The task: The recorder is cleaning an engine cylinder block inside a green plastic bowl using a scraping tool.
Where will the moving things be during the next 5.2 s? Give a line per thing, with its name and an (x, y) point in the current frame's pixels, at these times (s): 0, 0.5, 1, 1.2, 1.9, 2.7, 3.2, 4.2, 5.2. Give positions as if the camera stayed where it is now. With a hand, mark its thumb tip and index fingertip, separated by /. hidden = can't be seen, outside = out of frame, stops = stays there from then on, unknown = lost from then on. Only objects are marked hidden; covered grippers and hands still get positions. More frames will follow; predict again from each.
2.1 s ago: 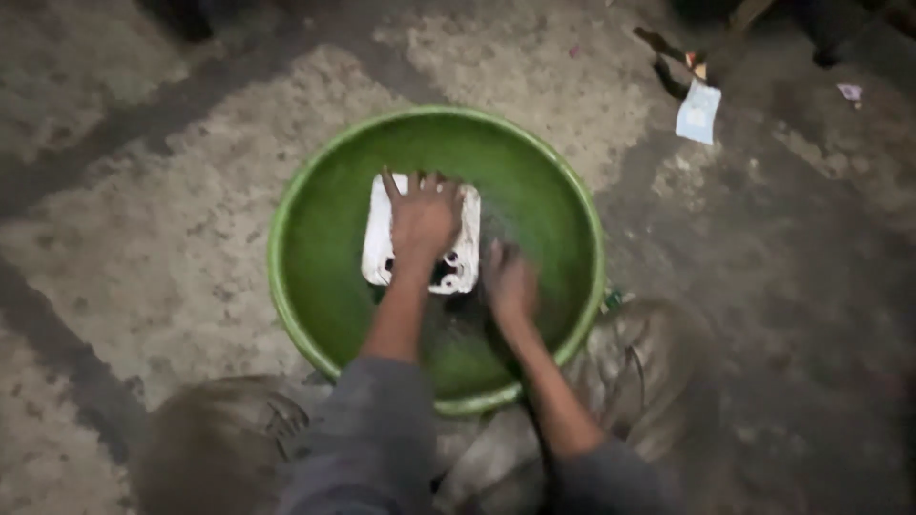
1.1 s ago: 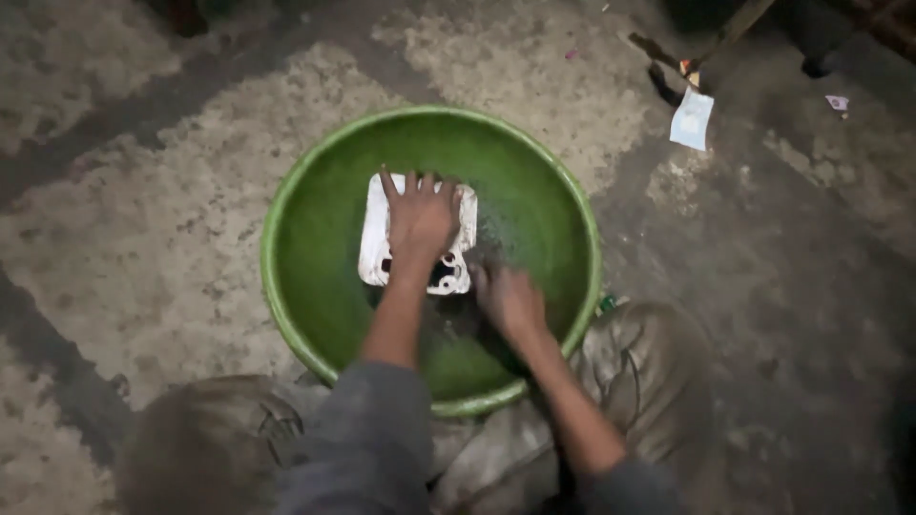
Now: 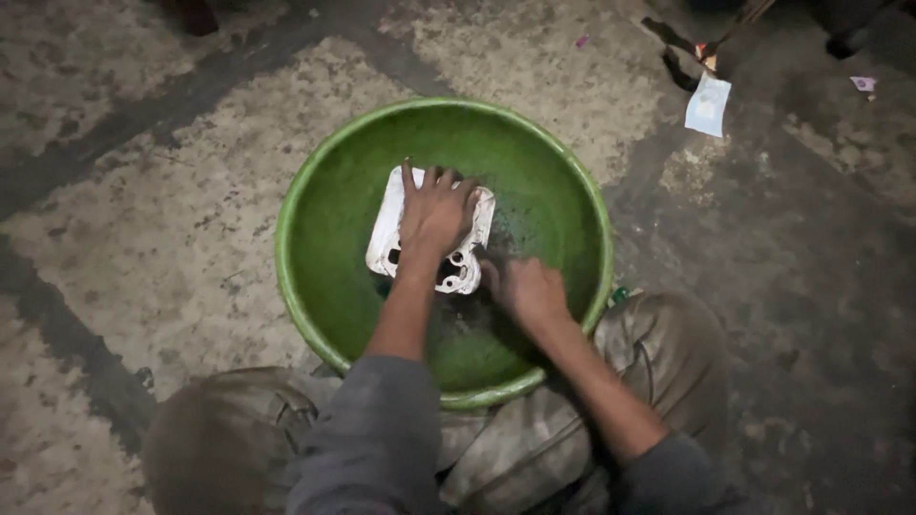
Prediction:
small dark scraping tool: (484, 255) (494, 261) (488, 251) (495, 265) (496, 249) (498, 253) (492, 233) (491, 236) (489, 245)
right hand: (485, 267)/(503, 276) (494, 259)/(503, 268) (489, 254)/(497, 264) (492, 263)/(499, 279) (492, 254)/(506, 244) (497, 250)/(507, 246) (492, 232)/(499, 240) (490, 235)/(496, 245) (488, 250)/(500, 246)

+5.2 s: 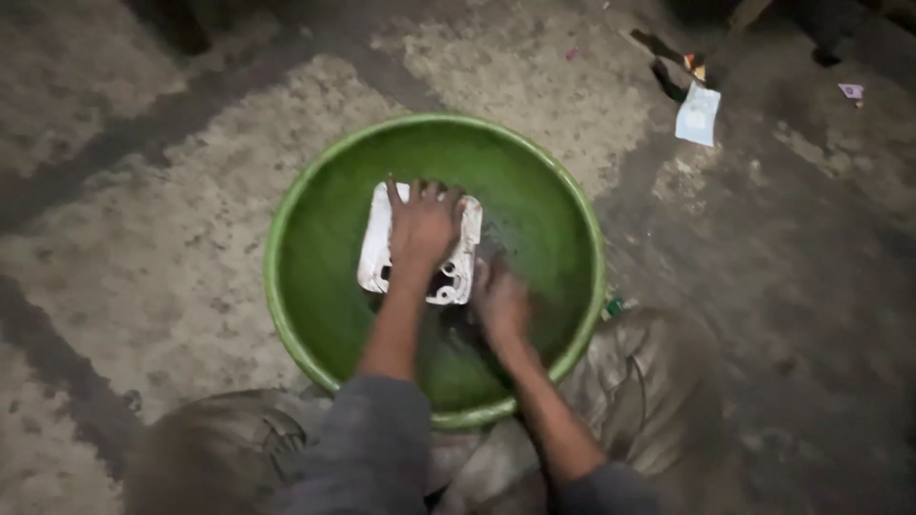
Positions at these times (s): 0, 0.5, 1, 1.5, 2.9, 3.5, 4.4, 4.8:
small dark scraping tool: (482, 257) (484, 256) (478, 262) (482, 264) (481, 217) (483, 232) (477, 264) (481, 263)
right hand: (481, 262)/(493, 258) (480, 260)/(490, 264) (477, 271)/(489, 290) (481, 268)/(493, 283) (482, 207)/(490, 215) (481, 231)/(489, 242) (476, 273)/(484, 283) (479, 264)/(488, 276)

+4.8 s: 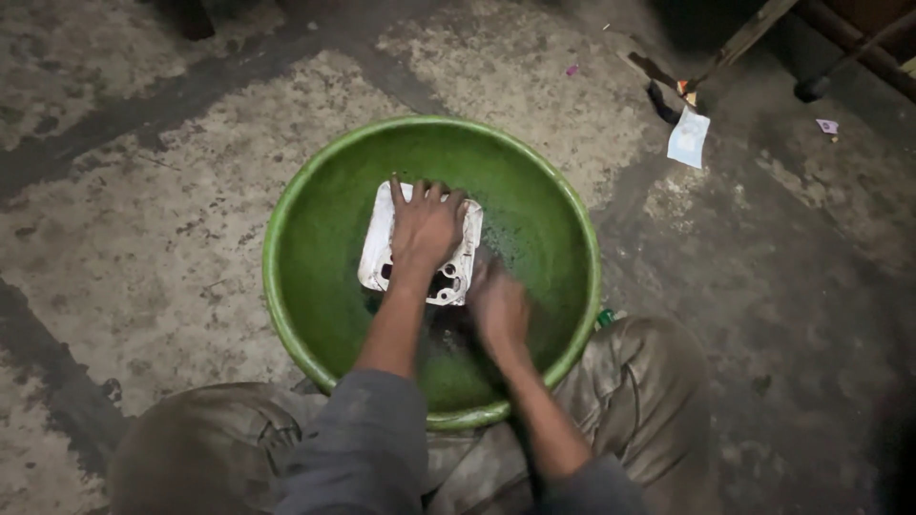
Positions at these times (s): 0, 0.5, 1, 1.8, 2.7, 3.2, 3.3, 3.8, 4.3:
small dark scraping tool: (481, 263) (482, 256) (488, 262) (491, 223) stops
right hand: (479, 264)/(486, 277) (480, 265)/(491, 263) (486, 269)/(493, 278) (492, 220)/(495, 233) (486, 220)/(491, 230) (486, 225)/(492, 238) (488, 226)/(496, 239) (483, 229)/(488, 238) (490, 221)/(495, 234)

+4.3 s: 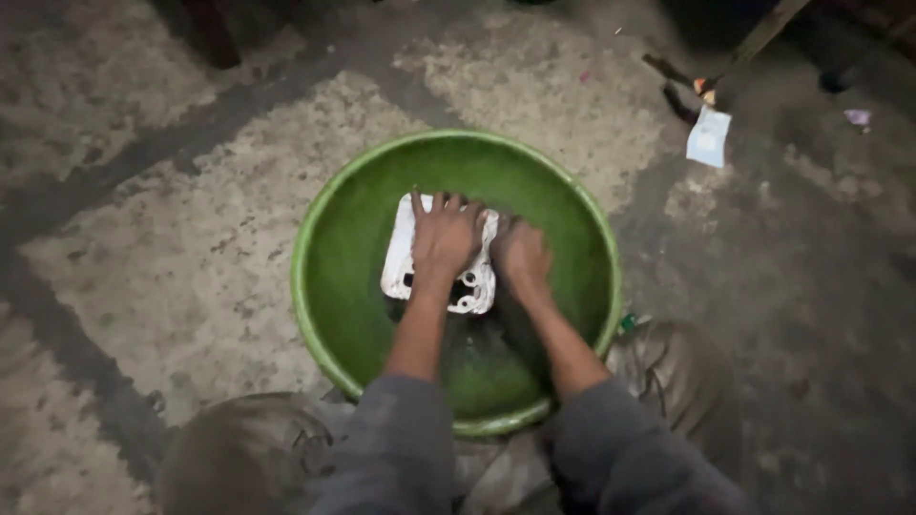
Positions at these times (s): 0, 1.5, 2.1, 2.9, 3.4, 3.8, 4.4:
small dark scraping tool: (504, 226) (500, 232) (509, 232) (505, 268) (507, 265) (501, 248) (511, 247)
left hand: (483, 215)/(478, 207) (482, 214)/(478, 200) (487, 213)/(482, 201) (480, 212)/(474, 200) (484, 216)/(481, 203) (483, 212)/(479, 200) (494, 229)/(496, 220)
right hand: (504, 226)/(509, 238) (500, 235)/(506, 243) (505, 228)/(509, 249) (500, 274)/(505, 287) (515, 261)/(521, 273) (502, 248)/(512, 255) (510, 250)/(523, 260)

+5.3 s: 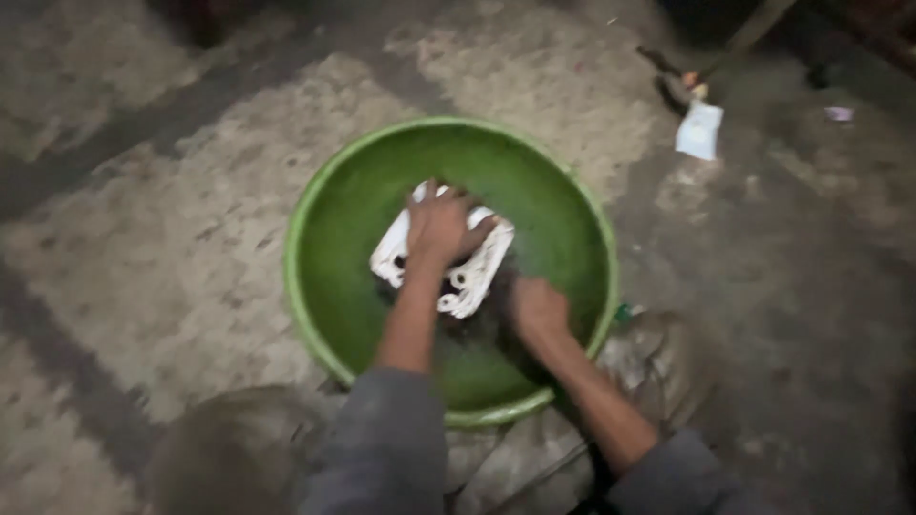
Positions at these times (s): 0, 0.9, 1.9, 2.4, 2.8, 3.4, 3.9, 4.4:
small dark scraping tool: (510, 279) (507, 258) (506, 262) (500, 267) (518, 255) (502, 275) (516, 267) (523, 251)
left hand: (495, 224)/(479, 201) (498, 220)/(482, 199) (502, 232)/(489, 214) stops
right hand: (507, 295)/(518, 301) (501, 257)/(502, 250) (513, 266)/(524, 265) (507, 264)/(513, 260) (510, 260)/(509, 272) (503, 275)/(500, 264) (522, 290)/(525, 292) (526, 278)/(531, 291)

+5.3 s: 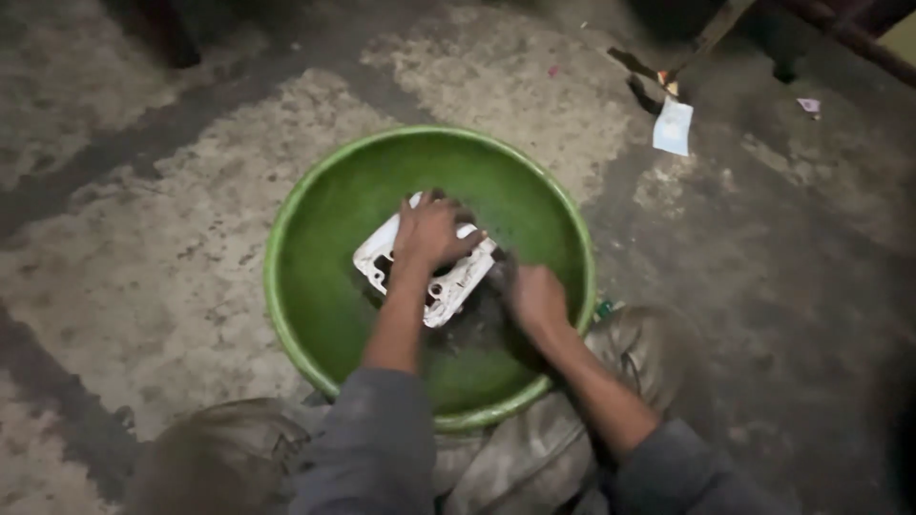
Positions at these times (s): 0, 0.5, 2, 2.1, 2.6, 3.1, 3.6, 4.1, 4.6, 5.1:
small dark scraping tool: (501, 260) (494, 259) (480, 261) (476, 266) (489, 255) (487, 264) (491, 255) (491, 260) (475, 266) (469, 265)
right hand: (505, 287)/(509, 296) (497, 277)/(507, 279) (478, 266)/(481, 257) (480, 273)/(479, 267) (485, 271)/(489, 266) (480, 272)/(499, 288) (489, 273)/(500, 276) (490, 277)/(499, 277) (487, 283)/(490, 286) (481, 274)/(474, 254)

